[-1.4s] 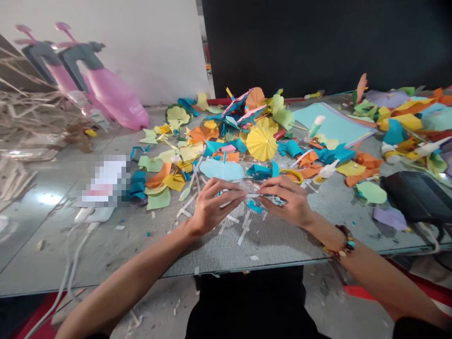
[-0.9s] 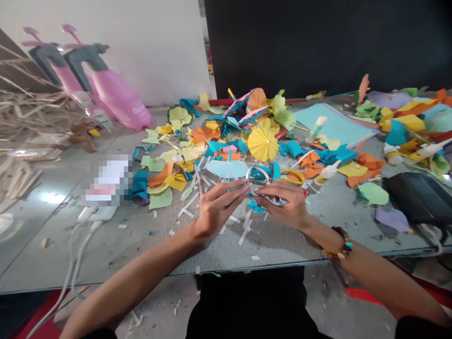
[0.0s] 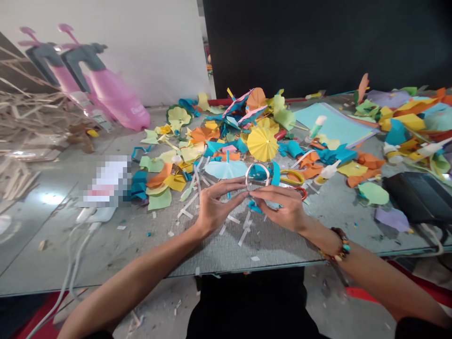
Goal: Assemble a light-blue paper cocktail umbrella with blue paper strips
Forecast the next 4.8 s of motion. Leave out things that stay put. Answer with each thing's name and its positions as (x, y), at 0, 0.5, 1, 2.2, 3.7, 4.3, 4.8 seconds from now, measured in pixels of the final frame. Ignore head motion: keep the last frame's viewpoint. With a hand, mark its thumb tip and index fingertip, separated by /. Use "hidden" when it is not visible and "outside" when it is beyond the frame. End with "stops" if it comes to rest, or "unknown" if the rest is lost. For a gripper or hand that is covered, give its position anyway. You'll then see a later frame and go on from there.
thin roll of white double-sided tape: (257, 178) (256, 176) (257, 189) (267, 191) hidden hidden hidden
narrow blue paper strip: (254, 206) (254, 206) (254, 206) (252, 200) stops
left hand: (247, 194)/(247, 187) (247, 194)/(244, 186) (247, 195)/(244, 192) (247, 197)/(254, 193) (243, 185)/(244, 186) (244, 187)/(244, 185) (245, 188)/(245, 183)
right hand: (260, 199)/(250, 195) (259, 200)/(250, 195) (264, 196)/(256, 189) (270, 194)/(264, 190) (257, 200)/(252, 197) stops

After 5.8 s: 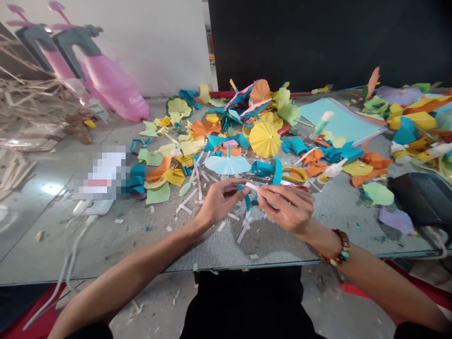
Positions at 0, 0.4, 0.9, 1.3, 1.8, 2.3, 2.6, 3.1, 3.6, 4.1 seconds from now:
thin roll of white double-sided tape: (263, 193) (253, 208) (260, 198) (253, 223) (264, 200) (268, 201) (270, 201) (274, 203) (278, 195) (278, 195)
left hand: (250, 190)/(250, 185) (251, 193)/(248, 183) (249, 193)/(248, 184) (253, 195)/(245, 187) (248, 189)/(244, 187) (246, 193)/(250, 183) (244, 193)/(249, 185) (251, 197)/(256, 188) (244, 195)/(246, 190) (244, 201)/(250, 189)
right hand: (262, 196)/(255, 192) (254, 212)/(246, 209) (263, 203)/(255, 200) (250, 239)/(245, 232) (264, 204)/(260, 201) (260, 208)/(250, 204) (261, 208)/(252, 200) (264, 201)/(263, 194) (265, 195)/(266, 190) (266, 192)/(264, 192)

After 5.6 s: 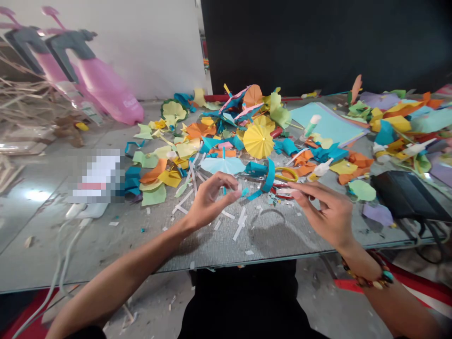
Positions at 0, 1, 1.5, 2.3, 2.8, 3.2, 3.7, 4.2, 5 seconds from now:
thin roll of white double-sided tape: (282, 191) (343, 182) stops
narrow blue paper strip: (245, 192) (238, 191) (238, 195) (236, 188) stops
left hand: (240, 194)/(235, 188) (238, 196)/(234, 194) (239, 201)/(236, 186) (236, 186)/(234, 181) (237, 186)/(236, 181) (237, 187)/(236, 181) (237, 189)/(237, 183) (238, 188)/(234, 181) (235, 185)/(233, 180)
right hand: (297, 195)/(290, 185) (253, 200)/(248, 193) (254, 180)/(254, 178) (239, 189)/(239, 190) (241, 188)/(240, 190) (240, 188)/(241, 189) (241, 189)/(243, 188) (238, 188)/(242, 188) (239, 189)/(239, 186)

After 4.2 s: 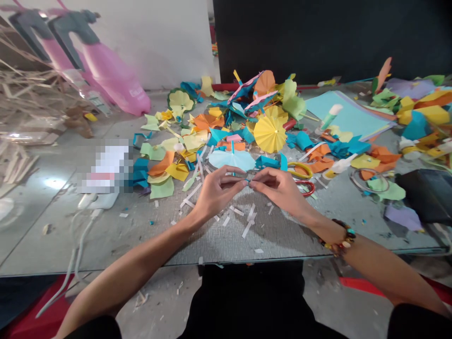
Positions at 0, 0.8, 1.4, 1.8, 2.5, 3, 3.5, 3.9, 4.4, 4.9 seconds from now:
narrow blue paper strip: (249, 181) (246, 182) (247, 185) (246, 185) (243, 179) (244, 175) (246, 175) (242, 174) (246, 176) (250, 179)
left hand: (249, 183)/(244, 176) (245, 180)/(244, 175) (244, 180)/(244, 175) (244, 178)/(242, 173) (248, 182)/(240, 170) (241, 173)/(237, 167) (243, 179)/(237, 166) (240, 178)/(235, 164) (241, 180)/(240, 170) (245, 188)/(252, 183)
right hand: (249, 184)/(253, 183) (250, 184)/(250, 182) (250, 186)/(247, 186) (249, 190)/(248, 193) (249, 190)/(249, 190) (255, 182)/(255, 187) (259, 179)/(258, 182) (258, 180)/(257, 183) (257, 181)/(257, 182) (254, 187)/(253, 187)

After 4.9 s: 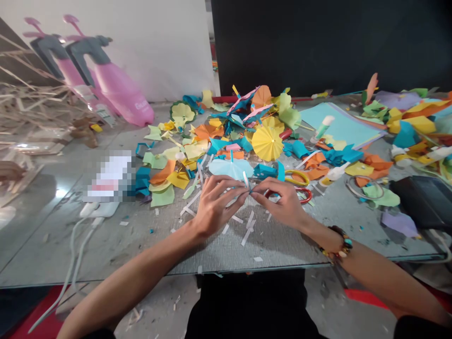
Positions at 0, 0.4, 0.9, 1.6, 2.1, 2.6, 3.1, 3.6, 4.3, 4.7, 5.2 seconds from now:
thin roll of white double-sided tape: (364, 188) (364, 188) (364, 188) (364, 188) (364, 189) (324, 194) (275, 201) stops
narrow blue paper strip: (249, 186) (251, 190) (251, 191) (251, 194) (245, 212) (242, 210) stops
left hand: (244, 195)/(250, 190) (245, 195)/(250, 192) (246, 194)/(250, 192) (249, 201)/(254, 190) (253, 213)/(256, 210) (251, 210)/(256, 205) (257, 210)/(260, 202) (254, 209)/(258, 205) (253, 212)/(254, 210) (256, 212)/(260, 201) (253, 213)/(258, 210)
right hand: (252, 195)/(251, 194) (254, 196)/(252, 195) (254, 196)/(253, 196) (254, 197)/(255, 198) (353, 185)/(352, 181) unknown

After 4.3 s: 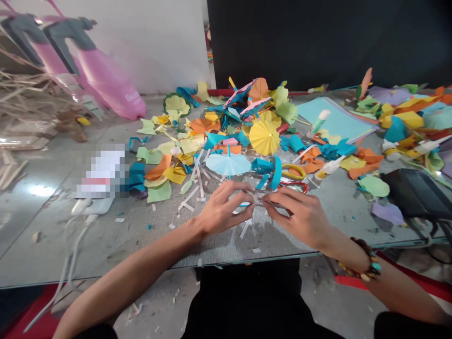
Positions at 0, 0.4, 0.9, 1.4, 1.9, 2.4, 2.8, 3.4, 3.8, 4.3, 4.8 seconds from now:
thin roll of white double-sided tape: (270, 194) (273, 192) (271, 192) (273, 191) (282, 188) (341, 183) (357, 179) stops
narrow blue paper strip: (240, 204) (240, 204) (240, 204) (240, 204) (240, 204) (240, 204) (240, 204) (240, 204) (240, 204) (243, 201) (245, 187)
left hand: (252, 205)/(253, 204) (254, 205)/(258, 194) (252, 207)/(257, 203) (253, 209)/(260, 204) (263, 204)/(273, 200) (299, 246)/(303, 248) (260, 189)/(267, 184) (255, 192)/(264, 177) (252, 195)/(260, 185) (249, 202)/(251, 202) (252, 193)/(254, 187)
right hand: (269, 204)/(264, 203) (269, 205)/(267, 205) (275, 210)/(268, 213) (271, 212)/(262, 212) (274, 202)/(270, 200) (350, 192)/(346, 186) (352, 174)/(360, 164) (264, 182)/(261, 180) (269, 173)/(269, 175) (276, 165)/(275, 166) (341, 154)/(344, 139)

